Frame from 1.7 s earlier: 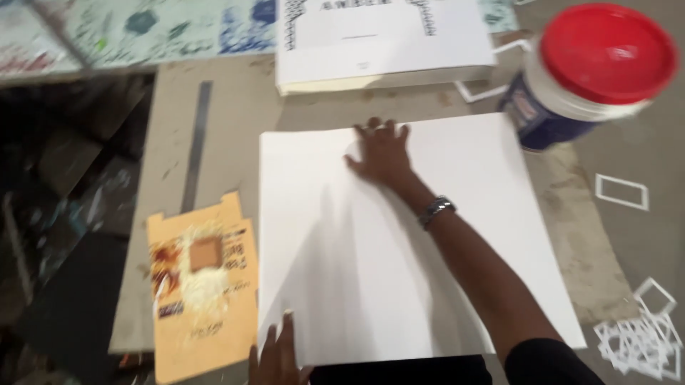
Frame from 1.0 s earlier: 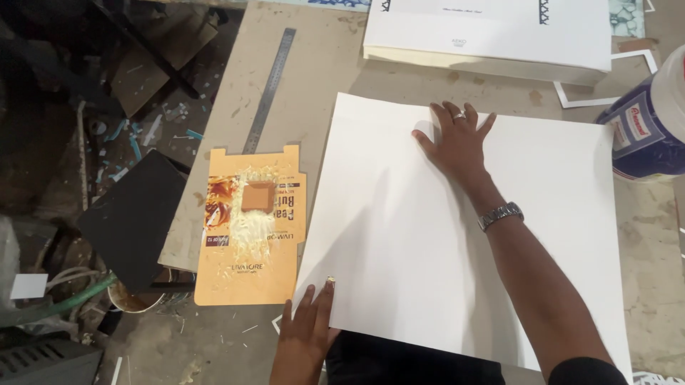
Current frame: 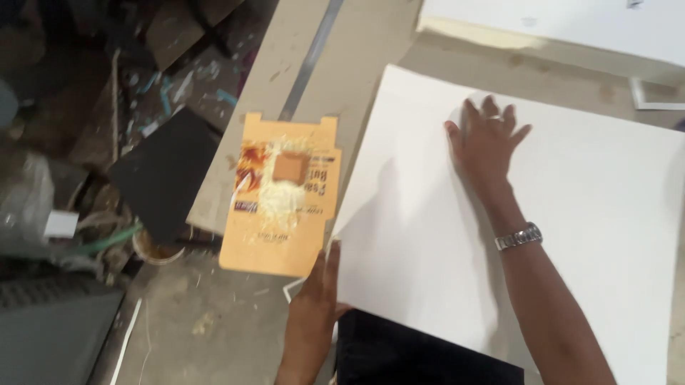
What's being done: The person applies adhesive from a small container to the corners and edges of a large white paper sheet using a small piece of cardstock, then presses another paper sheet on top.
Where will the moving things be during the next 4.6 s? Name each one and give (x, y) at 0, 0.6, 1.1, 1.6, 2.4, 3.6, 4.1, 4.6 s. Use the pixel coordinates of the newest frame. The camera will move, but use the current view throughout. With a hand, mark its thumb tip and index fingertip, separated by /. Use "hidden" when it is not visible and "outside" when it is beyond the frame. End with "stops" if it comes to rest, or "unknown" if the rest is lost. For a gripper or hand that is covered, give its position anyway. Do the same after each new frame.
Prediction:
large white paper sheet: (508, 230) (514, 216) stops
left hand: (348, 306)/(332, 242) (316, 207)/(292, 185) (318, 217)/(294, 207) (303, 245)/(298, 239) (353, 117)/(367, 105) (385, 70)/(396, 68) (381, 73)/(393, 64) (385, 87)/(395, 81)
right hand: (449, 125)/(469, 100) (451, 125)/(477, 102) (453, 124)/(479, 101) (453, 123)/(479, 100) (452, 128)/(478, 105) (456, 129)/(483, 107) stops

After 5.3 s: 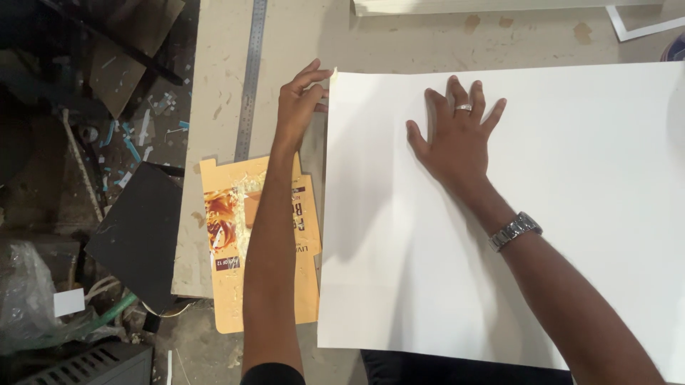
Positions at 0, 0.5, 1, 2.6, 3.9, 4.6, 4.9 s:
left hand: (319, 92)/(331, 73) (324, 137)/(333, 132) (321, 231)/(330, 223) (304, 335)/(315, 320) (318, 98)/(330, 83) (312, 183)/(325, 177) (322, 247)/(326, 242)
right hand: (411, 127)/(433, 91) (412, 126)/(433, 92) (418, 122)/(441, 89) (426, 115)/(447, 81) (412, 121)/(432, 89) (415, 117)/(434, 84) (420, 118)/(439, 87)

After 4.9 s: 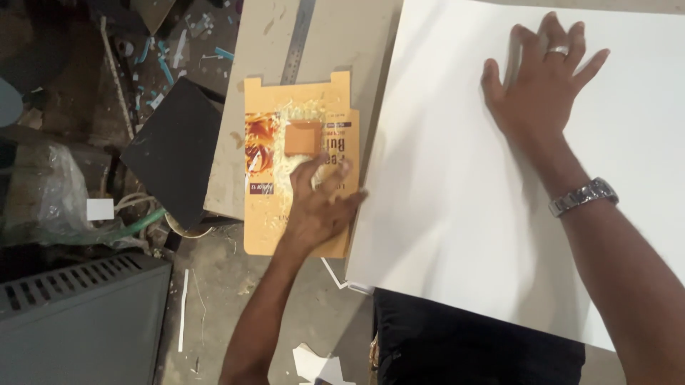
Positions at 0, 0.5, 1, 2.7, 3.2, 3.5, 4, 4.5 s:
large white paper sheet: (557, 160) (557, 160) (545, 191) outside outside outside hidden hidden
left hand: (358, 200)/(364, 195) (358, 306)/(360, 297) (452, 326)/(462, 254) unknown
right hand: (492, 71)/(522, 35) (508, 66)/(536, 30) (504, 224)/(503, 181) outside outside outside (460, 139)/(464, 117) (459, 148)/(466, 123)

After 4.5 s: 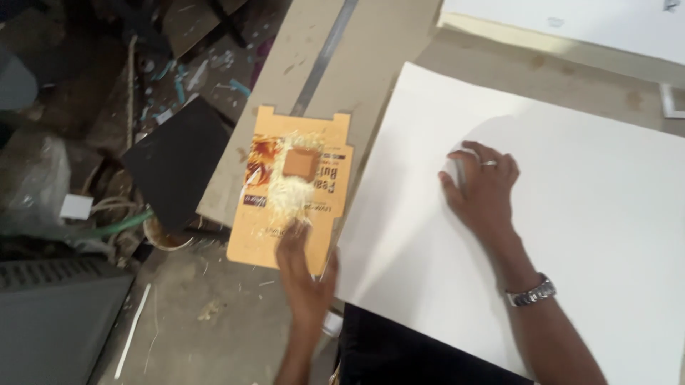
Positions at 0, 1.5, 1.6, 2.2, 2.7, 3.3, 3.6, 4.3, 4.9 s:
left hand: (334, 249)/(306, 225) (313, 242)/(310, 229) (310, 242)/(305, 228) (299, 219)/(320, 207) (386, 96)/(397, 78) (400, 84)/(411, 70) (392, 86)/(407, 77) (398, 79)/(415, 70) (385, 116)/(399, 112)
right hand: (443, 179)/(451, 160) (433, 182)/(465, 150) (434, 181)/(465, 149) (437, 179)/(469, 145) (434, 186)/(464, 151) (435, 186)/(465, 149) stops

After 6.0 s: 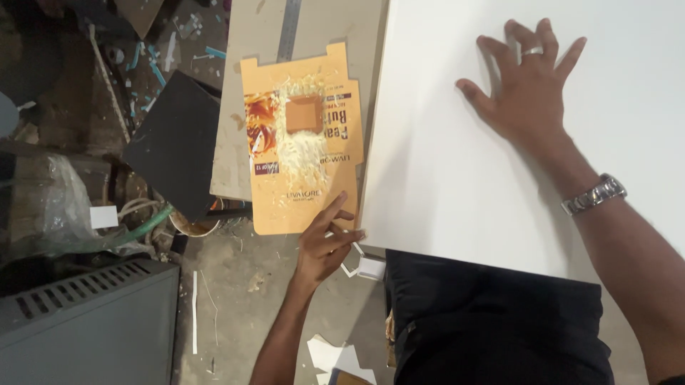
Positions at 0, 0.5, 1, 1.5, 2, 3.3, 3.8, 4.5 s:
large white paper sheet: (562, 112) (562, 112) (562, 112) (562, 112) (562, 112) (562, 112) (562, 112) (552, 148)
left hand: (348, 237)/(363, 230) (335, 226)/(358, 224) (344, 233)/(360, 223) (348, 207)/(361, 199) (355, 89)/(374, 66) (358, 116)/(376, 113) (361, 226)/(364, 220) (457, 286)/(452, 221)
right hand: (461, 91)/(486, 44) (464, 90)/(489, 48) (462, 83)/(491, 41) (462, 87)/(489, 43) (459, 90)/(485, 44) (458, 98)/(485, 54) (462, 95)/(490, 53) (546, 108)/(538, 91)

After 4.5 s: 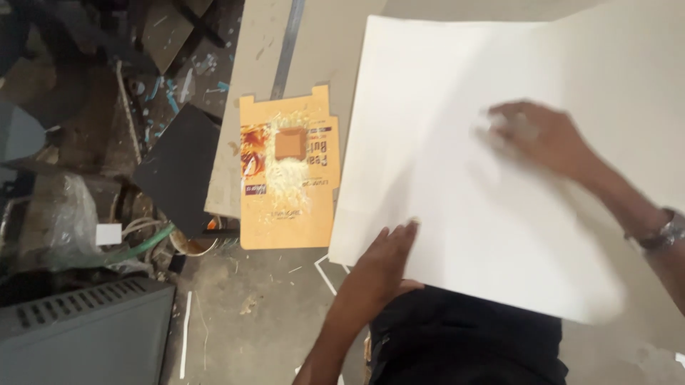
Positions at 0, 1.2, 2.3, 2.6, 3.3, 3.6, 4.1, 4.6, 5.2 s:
large white paper sheet: (503, 160) (499, 147) outside outside outside outside outside outside hidden
left hand: (422, 287)/(417, 223) (406, 213)/(434, 193) (429, 231)/(432, 196) (433, 235)/(417, 202) (439, 236)/(421, 215) (421, 231)/(420, 216) (423, 230)/(425, 210) (442, 232)/(428, 206) (451, 228)/(425, 196)
right hand: (497, 126)/(494, 114) (458, 231)/(442, 193) (509, 15)/(502, 3) outside outside outside outside (473, 16)/outside (472, 60)/(478, 22)

